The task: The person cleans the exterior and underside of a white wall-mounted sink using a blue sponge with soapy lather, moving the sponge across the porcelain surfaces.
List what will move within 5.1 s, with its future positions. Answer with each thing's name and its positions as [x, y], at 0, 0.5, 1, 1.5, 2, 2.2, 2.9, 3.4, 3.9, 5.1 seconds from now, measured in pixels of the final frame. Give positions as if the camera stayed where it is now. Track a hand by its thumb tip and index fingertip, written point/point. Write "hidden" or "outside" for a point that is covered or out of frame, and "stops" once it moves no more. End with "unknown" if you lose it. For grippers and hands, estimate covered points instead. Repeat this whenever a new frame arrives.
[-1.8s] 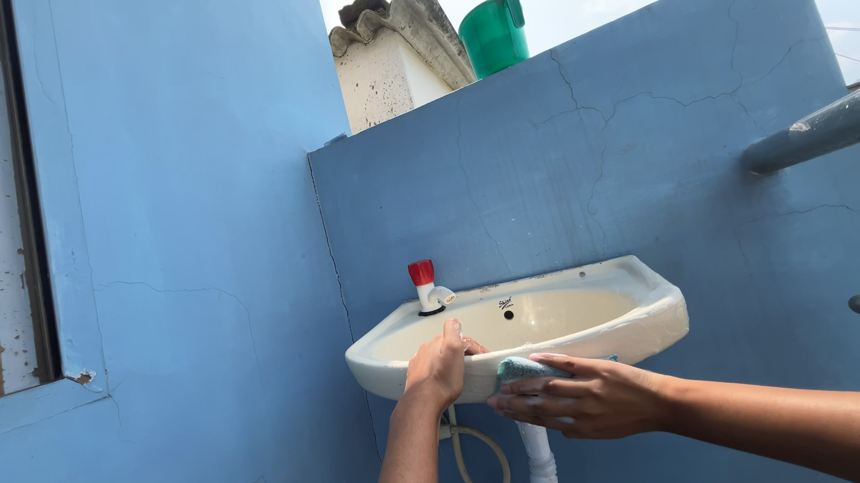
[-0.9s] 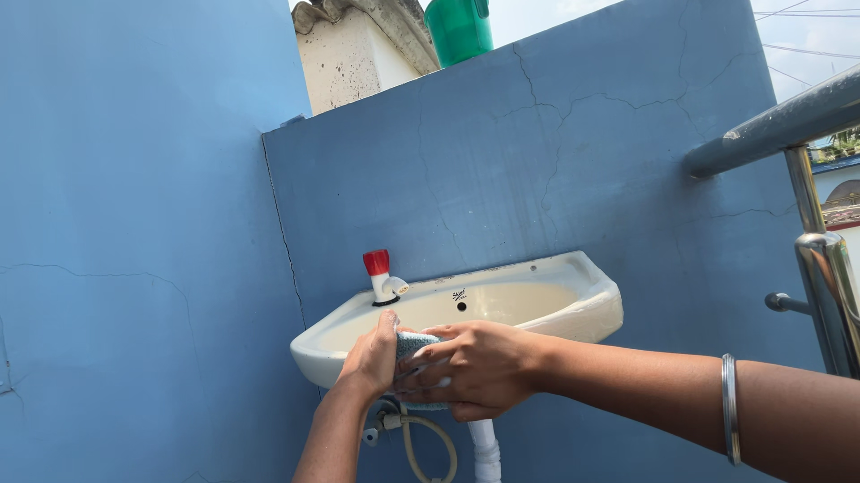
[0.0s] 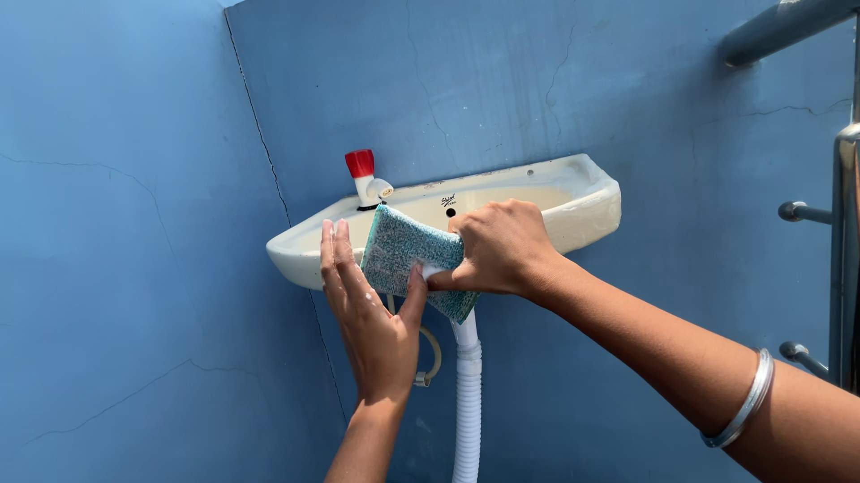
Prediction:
blue-green scrub sponge: [414, 260] [407, 253] [341, 298] [370, 323] [340, 305] [348, 295] hidden hidden hidden [524, 299]
left hand: [422, 265]/[344, 226] [435, 247]/[350, 228] [306, 302]/[303, 315] [351, 319]/[315, 318] [300, 307]/[310, 308] [305, 307]/[318, 296] [364, 286]/[382, 278] [377, 287]/[403, 271] [377, 316]/[383, 300] [460, 228]/[448, 270]
right hand: [435, 287]/[469, 253] [453, 270]/[461, 242] [431, 254]/[439, 252] [413, 302]/[458, 319] [370, 274]/[421, 296] [349, 256]/[397, 282] [352, 260]/[395, 289] [354, 265]/[394, 287] [372, 332]/[352, 308] [521, 299]/[548, 315]

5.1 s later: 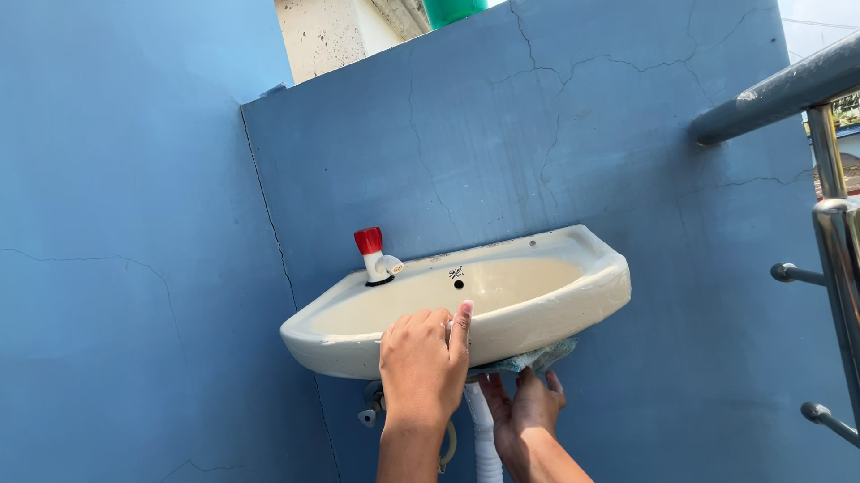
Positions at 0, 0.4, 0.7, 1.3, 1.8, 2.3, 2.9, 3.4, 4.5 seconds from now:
blue-green scrub sponge: [527, 362] [520, 291] [523, 314] [513, 311] [444, 330] [429, 327] [399, 336] [568, 313] [510, 341]
left hand: [464, 305]/[454, 344] [439, 307]/[447, 335] [420, 308]/[444, 328] [396, 298]/[415, 311] [407, 302]/[406, 308] [413, 315]/[402, 305] [387, 374]/[372, 341] [396, 402]/[362, 354] [421, 409]/[414, 360]
right hand: [524, 364]/[551, 377] [495, 305]/[533, 257] [520, 346]/[545, 287] [519, 321]/[523, 279] [419, 352]/[441, 304] [413, 349]/[441, 305] [387, 343]/[408, 302] [534, 339]/[569, 290] [483, 376]/[505, 330]

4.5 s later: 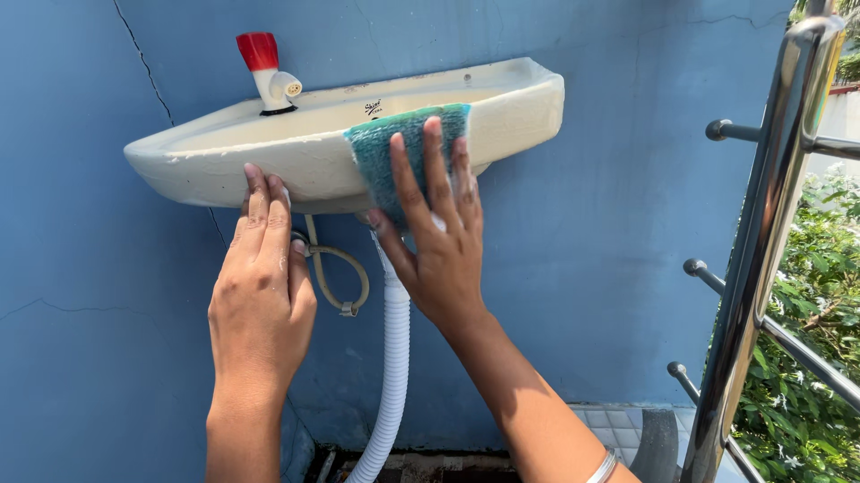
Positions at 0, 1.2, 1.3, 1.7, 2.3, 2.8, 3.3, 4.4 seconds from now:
blue-green scrub sponge: [408, 161] [546, 133] [535, 135] [353, 149] [449, 141] [499, 131] [324, 184] [333, 175]
left hand: [287, 241]/[277, 180] [283, 254]/[249, 179] [286, 255]/[249, 183] [284, 260]/[246, 185] [281, 270]/[250, 193] [275, 271]/[249, 189] [270, 278]/[247, 199] [284, 293]/[218, 198]
right hand: [374, 207]/[400, 142] [526, 129]/[587, 92] [506, 139]/[584, 94] [346, 232]/[326, 145] [394, 208]/[446, 106] [478, 190]/[497, 95] [349, 240]/[302, 184] [363, 238]/[296, 195]

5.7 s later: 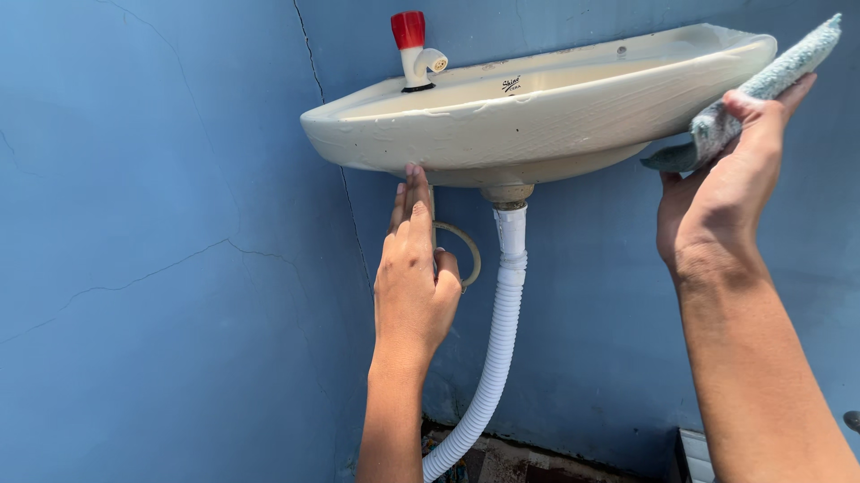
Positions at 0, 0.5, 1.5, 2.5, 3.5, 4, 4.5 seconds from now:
blue-green scrub sponge: [746, 101] [561, 177] [650, 154] [492, 190] [598, 170] [457, 185] [595, 174]
left hand: [433, 260]/[413, 166] [433, 261]/[407, 172] [441, 260]/[424, 169] [448, 266]/[427, 179] [455, 255]/[397, 170] [422, 243]/[397, 175] [425, 242]/[391, 177]
right hand: [738, 114]/[783, 69] [548, 192]/[607, 173] [652, 146]/[704, 143] [520, 183]/[517, 181] [626, 163]/[602, 161] [479, 177]/[450, 172] [613, 172]/[601, 171]

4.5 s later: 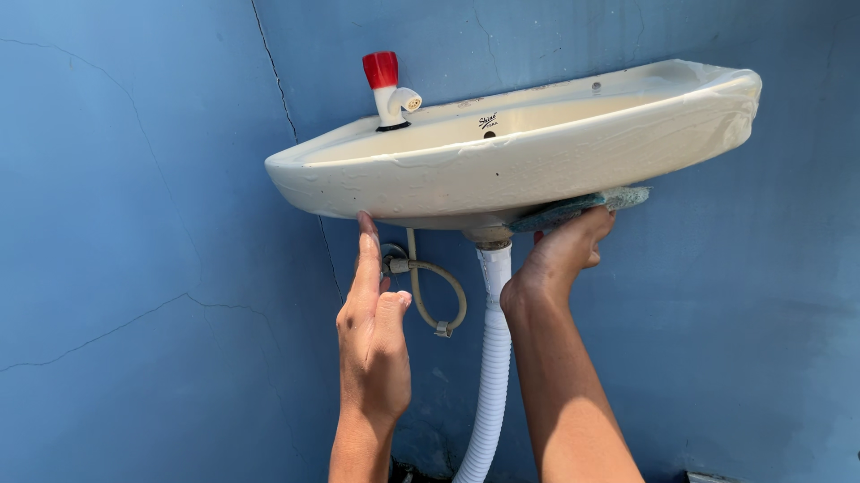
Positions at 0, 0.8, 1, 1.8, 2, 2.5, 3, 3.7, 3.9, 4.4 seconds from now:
blue-green scrub sponge: [580, 207] [501, 227] [464, 224] [471, 227] [581, 205] [514, 227] [561, 207] [606, 192] [507, 226] [587, 195]
left hand: [396, 293]/[358, 218] [397, 297]/[348, 219] [399, 302]/[352, 218] [395, 300]/[350, 218] [389, 298]/[347, 219] [390, 299]/[346, 218] [396, 302]/[334, 215] [383, 300]/[335, 216] [380, 300]/[339, 218] [377, 303]/[340, 213]
right hand: [599, 206]/[587, 202] [539, 222]/[505, 213] [487, 225]/[457, 216] [499, 227]/[467, 220] [620, 201]/[591, 185] [563, 219]/[514, 196] [601, 199]/[567, 176] [655, 176]/[617, 148] [545, 212]/[510, 195] [640, 192]/[587, 166]

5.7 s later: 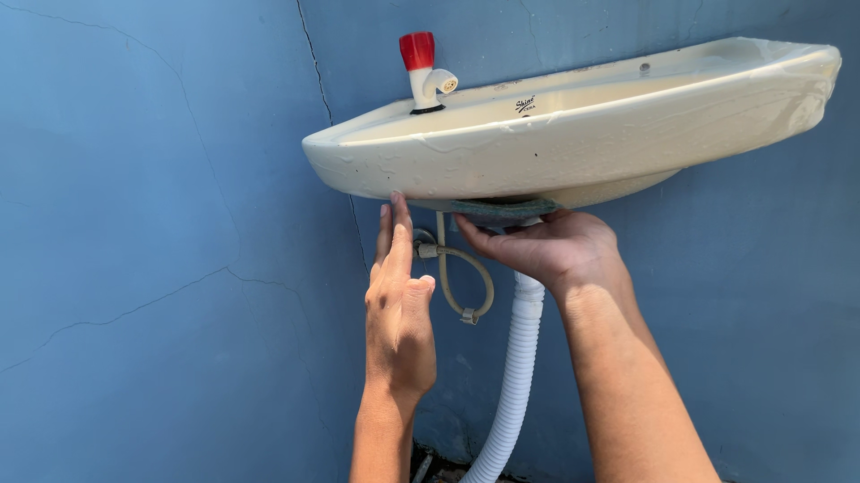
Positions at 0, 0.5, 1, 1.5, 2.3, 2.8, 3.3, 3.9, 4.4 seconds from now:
blue-green scrub sponge: [505, 211] [564, 206] [579, 200] [475, 216] [474, 213] [582, 204] [575, 203] [485, 216] [605, 194]
left hand: [429, 287]/[395, 198] [423, 283]/[392, 200] [419, 275]/[392, 196] [422, 273]/[392, 199] [404, 268]/[388, 201] [391, 271]/[388, 202] [398, 270]/[374, 191] [414, 266]/[409, 198] [421, 259]/[407, 193]
right hand: [553, 198]/[498, 190] [607, 202]/[590, 193] [622, 204]/[580, 191] [508, 204]/[462, 199] [501, 205]/[452, 192] [621, 194]/[609, 186] [598, 192]/[547, 188] [515, 213]/[482, 201] [616, 179]/[649, 189]

